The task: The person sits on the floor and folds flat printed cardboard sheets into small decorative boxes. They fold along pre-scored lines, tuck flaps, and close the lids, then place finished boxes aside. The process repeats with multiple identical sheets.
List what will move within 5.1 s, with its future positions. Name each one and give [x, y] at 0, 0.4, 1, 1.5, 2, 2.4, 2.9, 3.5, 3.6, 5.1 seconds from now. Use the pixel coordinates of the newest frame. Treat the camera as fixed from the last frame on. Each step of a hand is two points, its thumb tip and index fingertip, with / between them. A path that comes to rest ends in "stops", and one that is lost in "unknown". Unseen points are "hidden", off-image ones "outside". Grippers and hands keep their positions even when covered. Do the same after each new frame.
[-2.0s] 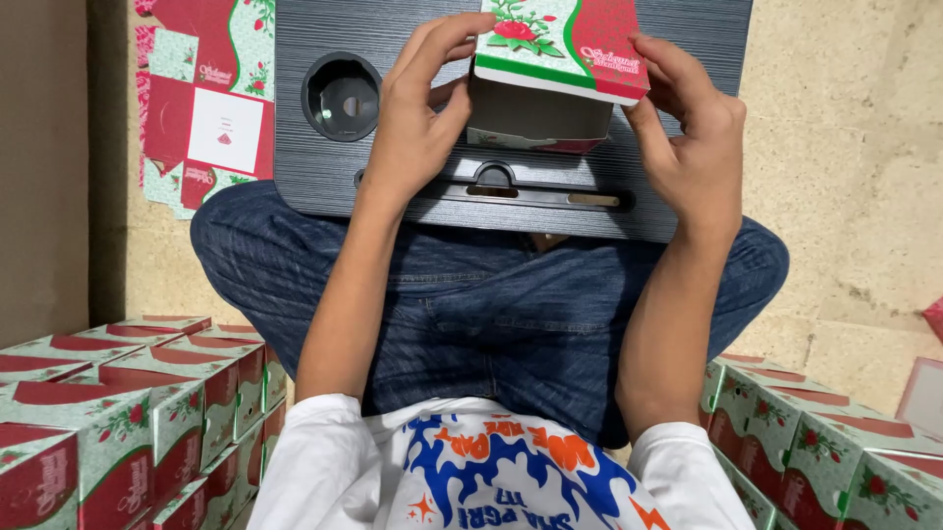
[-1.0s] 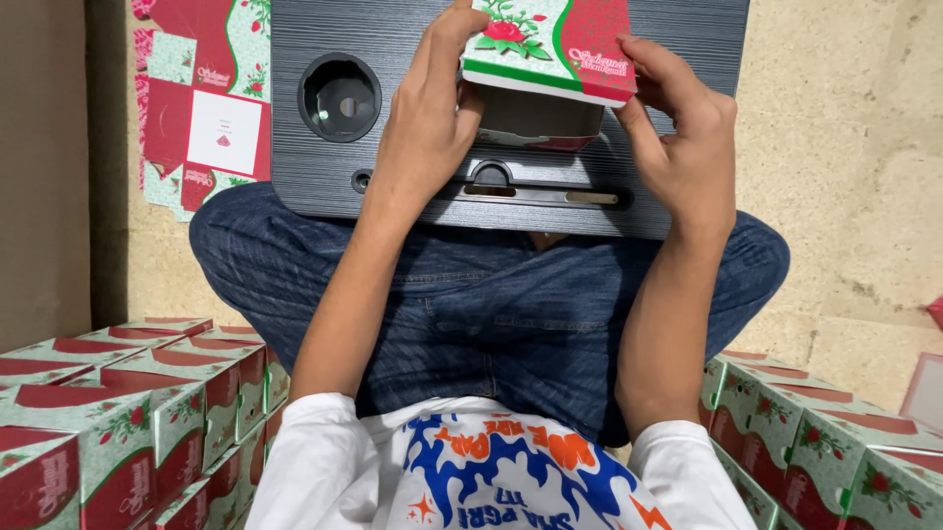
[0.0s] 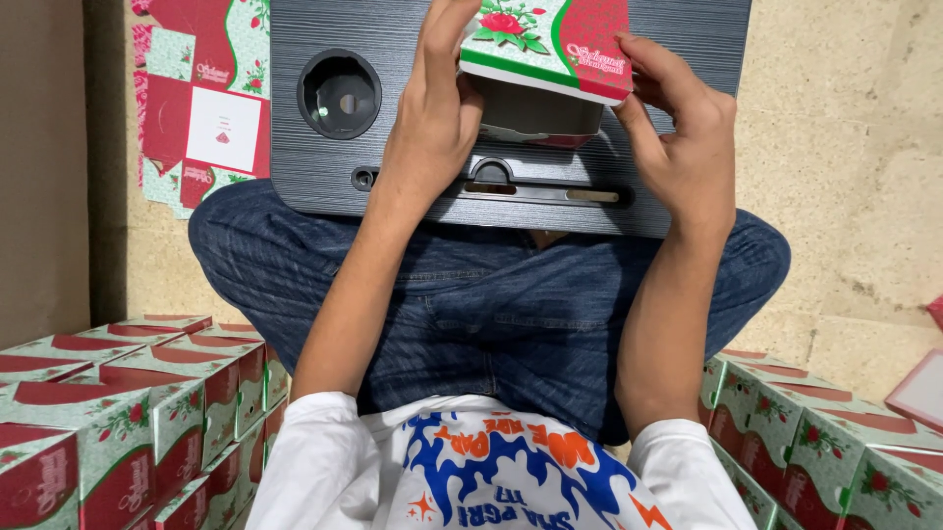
left hand: [466, 80]/[480, 7] [461, 85]/[456, 80] [458, 86]/[467, 60] [456, 88]/[467, 61] [450, 90]/[464, 67] [453, 80]/[444, 14] [456, 99]/[486, 48] [470, 42]/outside [483, 15]/outside [507, 140]/[497, 75]
right hand: [617, 88]/[628, 40] [621, 88]/[631, 39] [621, 86]/[634, 35] [624, 88]/[634, 37] [618, 89]/[631, 38] [623, 90]/[626, 44] [637, 110]/[612, 61] [626, 111]/[614, 72] [627, 110]/[611, 73] [589, 141]/[595, 97]

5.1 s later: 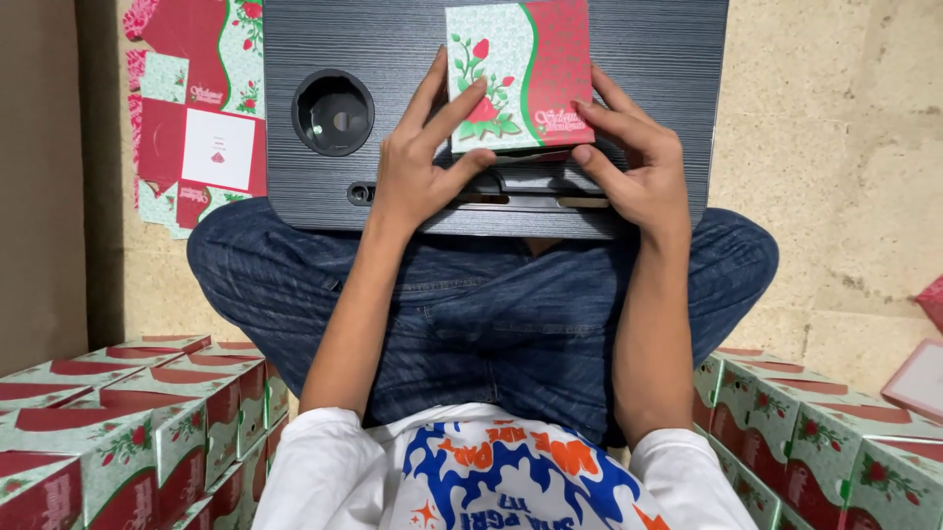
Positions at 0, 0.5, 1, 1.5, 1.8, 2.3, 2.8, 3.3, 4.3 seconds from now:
red and green floral box: [520, 82] [524, 78] [734, 103] [776, 326] [762, 313] [783, 304] stops
flat printed cardboard box sheet: [211, 107] [211, 107] [211, 107] [211, 107] [211, 107] [211, 107] [211, 107] [223, 80] [140, 26]
left hand: [495, 150]/[483, 87] [484, 132]/[421, 69] [655, 164]/[653, 122] [768, 302]/[775, 284] [741, 278]/[739, 274] [782, 267]/[803, 254] [145, 81]/[157, 86] [301, 145]/[255, 85] [76, 20]/outside
right hand: [575, 148]/[579, 105] [589, 130]/[605, 73] [647, 270]/[631, 258] [805, 413]/[820, 371] outside [629, 304]/[626, 292] [514, 277]/[514, 278] [494, 275]/[495, 277] [508, 262]/[509, 264]

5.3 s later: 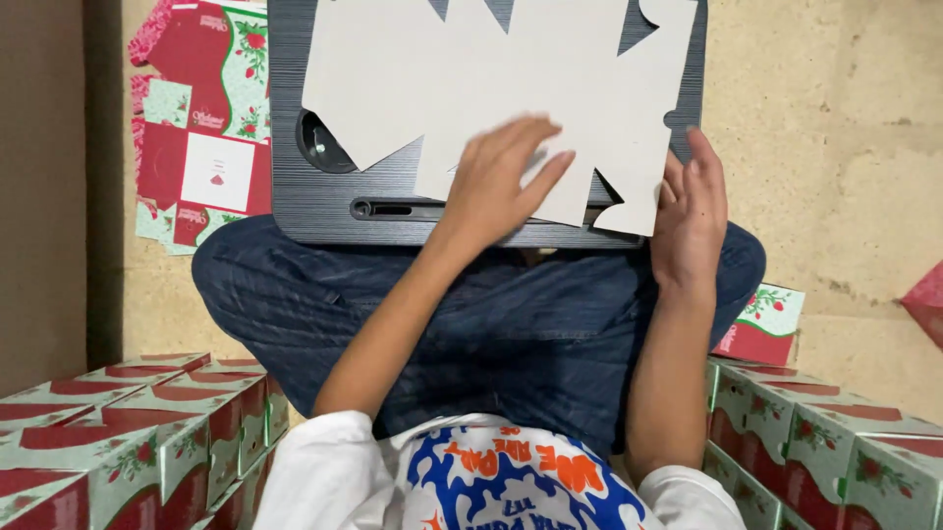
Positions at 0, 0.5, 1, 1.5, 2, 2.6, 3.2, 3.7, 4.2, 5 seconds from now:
flat printed cardboard box sheet: [498, 96] [489, 110] [486, 106] [484, 105] [504, 109] [551, 117] [489, 116] [498, 103] [499, 101] [504, 97]
left hand: [570, 163]/[563, 131] [587, 124]/[598, 77] [579, 111]/[591, 72] [578, 112]/[588, 70] [526, 99]/[529, 71] [539, 144]/[534, 109] [394, 66]/[385, 36] [535, 105]/[525, 55] [533, 99]/[524, 50] [458, 78]/[465, 45]
right hand: [695, 166]/[693, 134] [610, 132]/[597, 124] [634, 39]/[641, 31] [609, 180]/[627, 95] [645, 176]/[711, 102] [655, 137]/[641, 121] [541, 152]/[526, 114] unknown

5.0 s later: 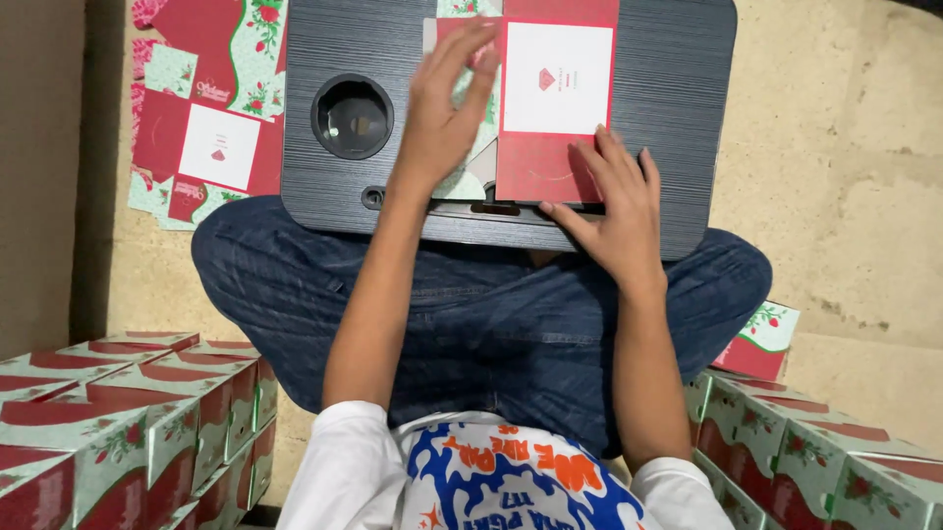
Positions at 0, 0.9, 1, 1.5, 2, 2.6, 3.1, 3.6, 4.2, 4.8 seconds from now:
flat printed cardboard box sheet: [526, 88] [638, 79] [636, 86] [487, 73] [482, 72] [480, 76] [479, 77] [470, 81] [420, 80] [487, 65]
left hand: [488, 63]/[496, 29] [516, 153]/[507, 114] [525, 155]/[517, 116] [571, 205]/[544, 193] [560, 98]/[557, 51] [559, 94]/[556, 50] [454, 105]/[394, 75] [382, 153]/[339, 144] [537, 182]/[562, 169] [648, 156]/[635, 125]
right hand: [544, 203]/[575, 143] [669, 174]/[677, 158] [612, 183]/[628, 151] [528, 185]/[510, 140] [611, 46]/[606, 43] [594, 129]/[600, 43] [568, 190]/[584, 153] [561, 191]/[575, 159] [579, 197]/[585, 168] [648, 166]/[669, 137]

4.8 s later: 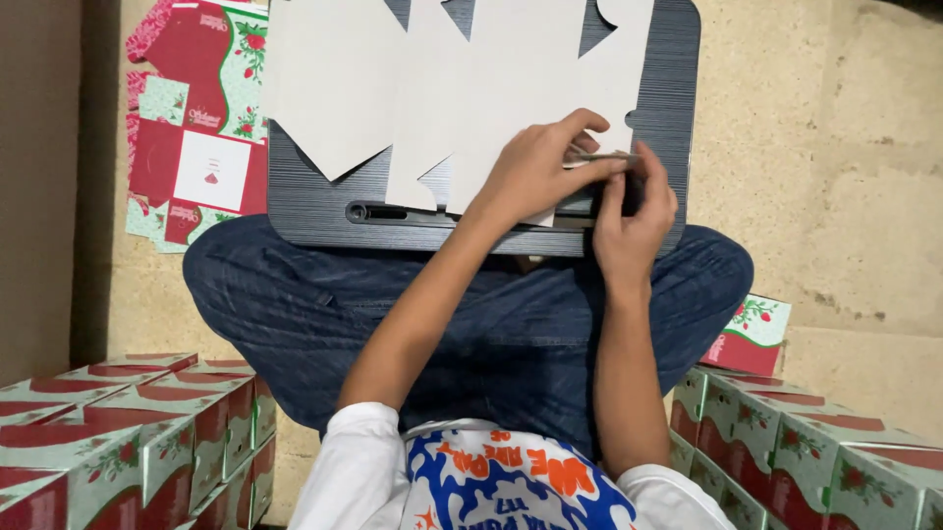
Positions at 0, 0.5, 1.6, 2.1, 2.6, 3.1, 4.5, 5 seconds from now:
flat printed cardboard box sheet: [460, 85] [460, 102] [462, 108] stops
left hand: [617, 163]/[605, 135] [597, 150]/[570, 106] [607, 168]/[575, 138] [601, 120]/[590, 62] [593, 112]/[604, 67] [413, 121]/[364, 73] [317, 122]/[270, 120] [319, 147]/[266, 139]
right hand: [620, 173]/[638, 145] [576, 181]/[580, 165] [680, 26]/[659, 31] [612, 87]/[613, 81] [611, 99]/[596, 60] [713, 120]/[739, 98] [676, 132]/[690, 120] [680, 153]/[697, 137]

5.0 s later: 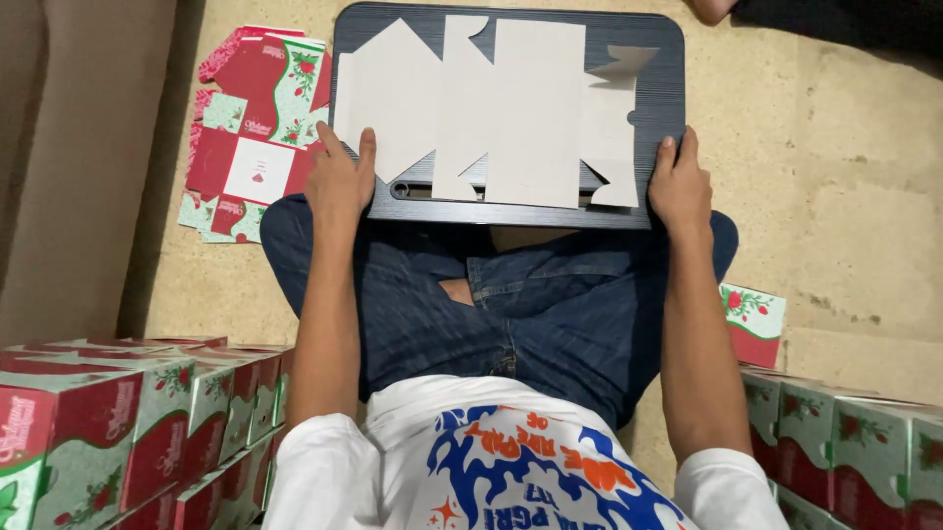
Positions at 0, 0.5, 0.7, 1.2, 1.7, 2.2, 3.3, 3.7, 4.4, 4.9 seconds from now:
flat printed cardboard box sheet: [489, 109] [496, 112] [502, 131] [507, 135] [501, 127] [503, 130] [494, 126] [497, 131] stops
left hand: [369, 128]/[323, 126] [541, 246]/[553, 172] [542, 217]/[540, 186] [570, 143]/[544, 135] [556, 112]/[530, 92] [556, 112]/[532, 96] [568, 180]/[537, 143] [569, 175]/[540, 140] [566, 149]/[538, 134] [514, 88]/[486, 56]
right hand: [675, 138]/[689, 129] [681, 146]/[694, 132] [682, 147]/[691, 131] [701, 145]/[708, 131] [515, 191]/[510, 168] [529, 175]/[515, 161] [586, 55]/[575, 49] [570, 47]/[557, 50] [572, 61]/[559, 72] [563, 62]/[554, 82]

